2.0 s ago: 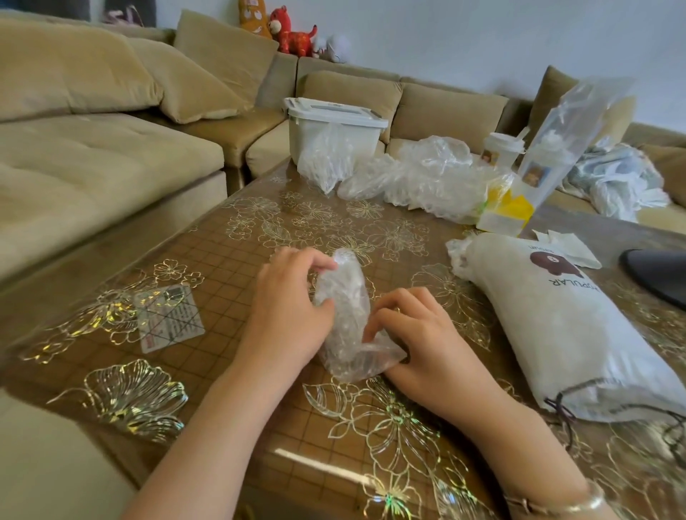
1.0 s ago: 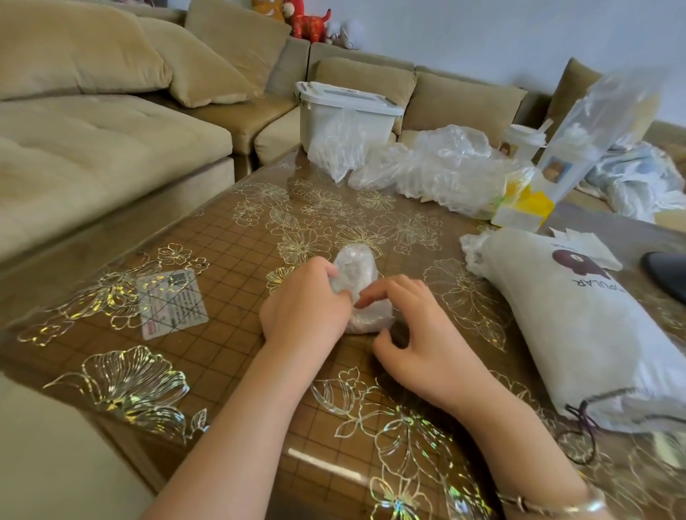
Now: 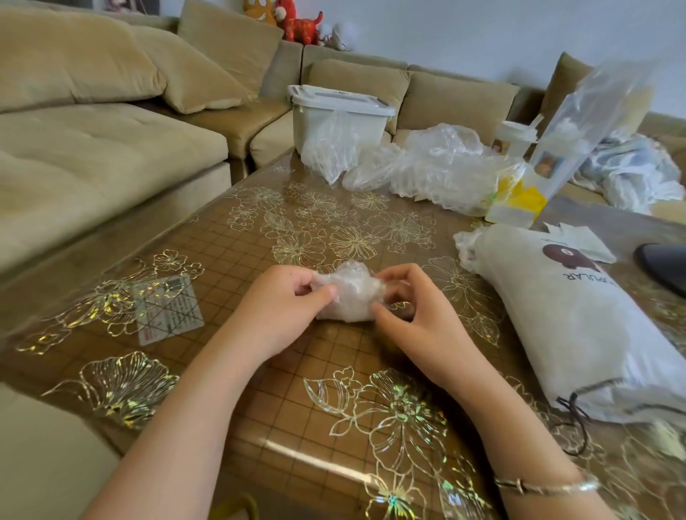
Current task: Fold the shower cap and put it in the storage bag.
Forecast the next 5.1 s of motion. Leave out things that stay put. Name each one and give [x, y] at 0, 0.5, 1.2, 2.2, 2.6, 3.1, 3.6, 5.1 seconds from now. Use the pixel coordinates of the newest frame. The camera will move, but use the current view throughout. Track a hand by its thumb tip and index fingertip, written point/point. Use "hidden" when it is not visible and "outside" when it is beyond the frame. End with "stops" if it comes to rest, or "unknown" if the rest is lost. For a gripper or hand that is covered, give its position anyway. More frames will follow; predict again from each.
clear plastic shower cap: [349, 293] [369, 307] [417, 308] [627, 342] outside [595, 389] [575, 385] hidden
white drawstring storage bag with bear print: [577, 319] [577, 319] [577, 319] [577, 319] [577, 319] [599, 318] [586, 316] [573, 312]
left hand: [335, 282]/[342, 299] [371, 284]/[376, 241] [412, 287]/[404, 255] [640, 341]/[579, 279] outside/[602, 335] [591, 365]/[609, 380] [583, 368]/[587, 373] [633, 373]/[560, 268]
right hand: [370, 303]/[373, 278] [372, 295]/[380, 284] [438, 277]/[450, 273] [666, 366]/outside outside [608, 410]/[598, 352] [615, 411]/[585, 371] outside/[656, 312]

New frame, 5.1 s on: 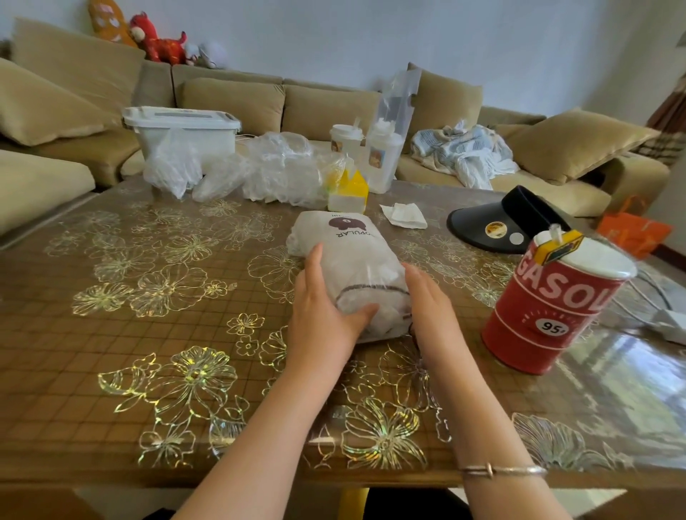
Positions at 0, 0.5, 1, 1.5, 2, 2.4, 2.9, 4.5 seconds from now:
white drawstring storage bag with bear print: [352, 268] [191, 232] [81, 245] [72, 251] stops
clear plastic shower cap: [294, 242] [294, 242] [294, 242] [294, 242] [294, 242] [295, 268] [289, 269] [276, 273]
left hand: [379, 302]/[321, 235] [204, 260]/[137, 193] [86, 272]/[14, 220] [151, 278]/[132, 221] [261, 271]/[266, 253] [265, 236]/[275, 235] [269, 236]/[271, 255] [241, 256]/[241, 262]
right hand: [405, 264]/[394, 255] [224, 227]/[221, 222] [111, 233]/[114, 229] [241, 254]/[240, 257] [307, 255]/[306, 263] [315, 256]/[303, 243] [309, 256]/[303, 251] [327, 228]/[303, 253]

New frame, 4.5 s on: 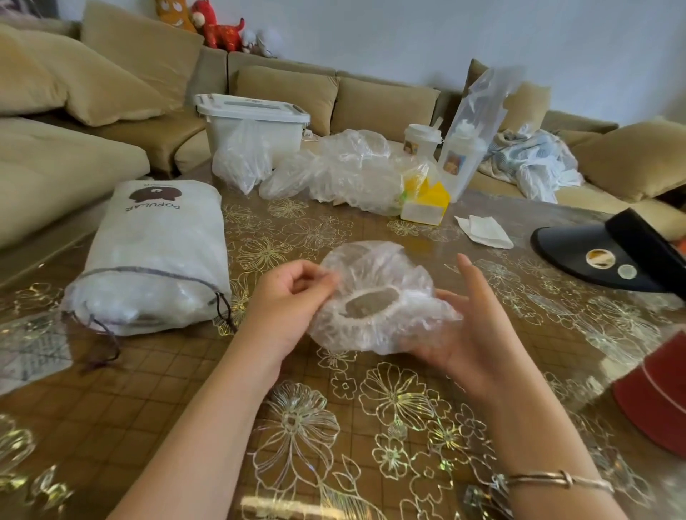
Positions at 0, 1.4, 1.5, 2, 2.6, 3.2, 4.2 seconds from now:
clear plastic shower cap: [377, 300] [363, 327] [364, 326] [362, 315] [356, 325] [351, 333] [357, 323]
left hand: [339, 277]/[337, 283] [365, 354]/[342, 295] [374, 362]/[344, 281] [344, 338]/[346, 330] [294, 316]/[309, 333] [305, 300]/[289, 302] [365, 311]/[358, 291]
right hand: [448, 255]/[410, 280] [401, 372]/[382, 321] [411, 383]/[387, 324] [409, 334]/[408, 340] [410, 320]/[408, 351] [398, 312]/[415, 316] [401, 265]/[390, 265]

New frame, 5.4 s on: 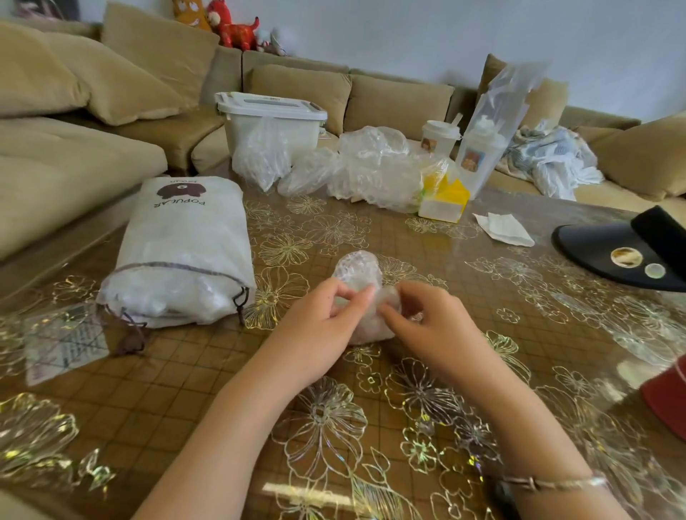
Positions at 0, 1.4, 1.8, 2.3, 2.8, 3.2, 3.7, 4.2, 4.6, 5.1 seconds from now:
white drawstring storage bag with bear print: [184, 249] [184, 249] [184, 249] [184, 249] [169, 228] [143, 228] [184, 235] [190, 237] [188, 240] [196, 239]
clear plastic shower cap: [364, 297] [358, 315] [344, 324] [172, 298] [170, 281] hidden hidden hidden hidden hidden
left hand: [375, 287]/[366, 297] [348, 308]/[342, 319] [333, 300]/[320, 289] [130, 299]/[94, 274] [147, 277]/[128, 303] [140, 300]/[103, 322] [180, 322]/[139, 333] [182, 301]/[161, 316] [201, 307]/[172, 284] [336, 263]/[338, 253]
right hand: [379, 305]/[388, 318] [377, 310]/[378, 290] [354, 316]/[359, 313] [215, 319]/[190, 312] [162, 303]/[156, 278] [187, 282]/[185, 261] [218, 306]/[208, 307] [238, 313]/[203, 284] [292, 327]/[222, 283] [397, 252]/[375, 225]

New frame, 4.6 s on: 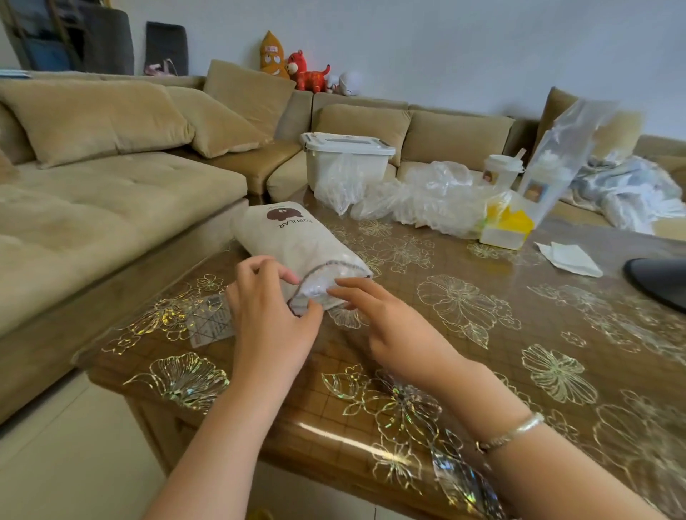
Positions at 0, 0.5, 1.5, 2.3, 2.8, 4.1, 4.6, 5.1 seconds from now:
clear plastic shower cap: hidden hidden [442, 251] [470, 307] [469, 321] [459, 342] [456, 345] [457, 360]
left hand: [311, 302]/[296, 282] [412, 277]/[414, 269] [428, 252]/[397, 226] [438, 272]/[444, 273] [423, 288]/[442, 308] [397, 272]/[393, 306] [391, 288]/[396, 269] [435, 273]/[431, 275]
right hand: [379, 325]/[326, 285] [464, 272]/[443, 248] [483, 249]/[475, 240] [506, 308]/[507, 315] [524, 304]/[521, 304] [522, 329]/[504, 329] [511, 324]/[506, 331] [508, 313]/[495, 349]

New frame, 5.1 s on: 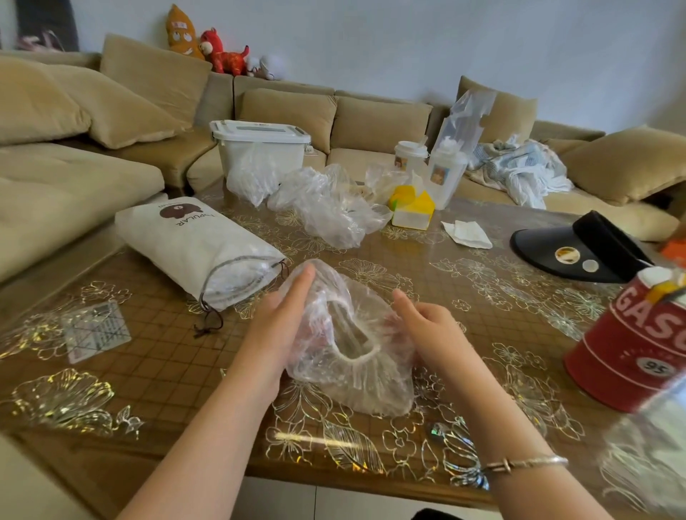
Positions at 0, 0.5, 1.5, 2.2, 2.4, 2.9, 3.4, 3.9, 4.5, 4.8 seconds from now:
clear plastic shower cap: [349, 338] [365, 343] [364, 333] [357, 332] [352, 335] [365, 325] [352, 339] [337, 322] [338, 311] [333, 309]
left hand: [318, 260]/[320, 261] [312, 294]/[308, 320] [368, 390]/[339, 332] [307, 298]/[301, 335] [298, 305]/[290, 314] [324, 288]/[313, 277] [363, 327]/[358, 312] [332, 315]/[309, 284] [333, 294]/[325, 308] [320, 311]/[312, 297]
right hand: [393, 290]/[390, 323] [412, 291]/[412, 303] [411, 336]/[408, 344] [408, 313]/[412, 334] [403, 318]/[417, 309] [400, 310]/[402, 321] [412, 281]/[406, 279] [363, 363]/[347, 337] [350, 314]/[362, 330] [343, 310]/[363, 293]

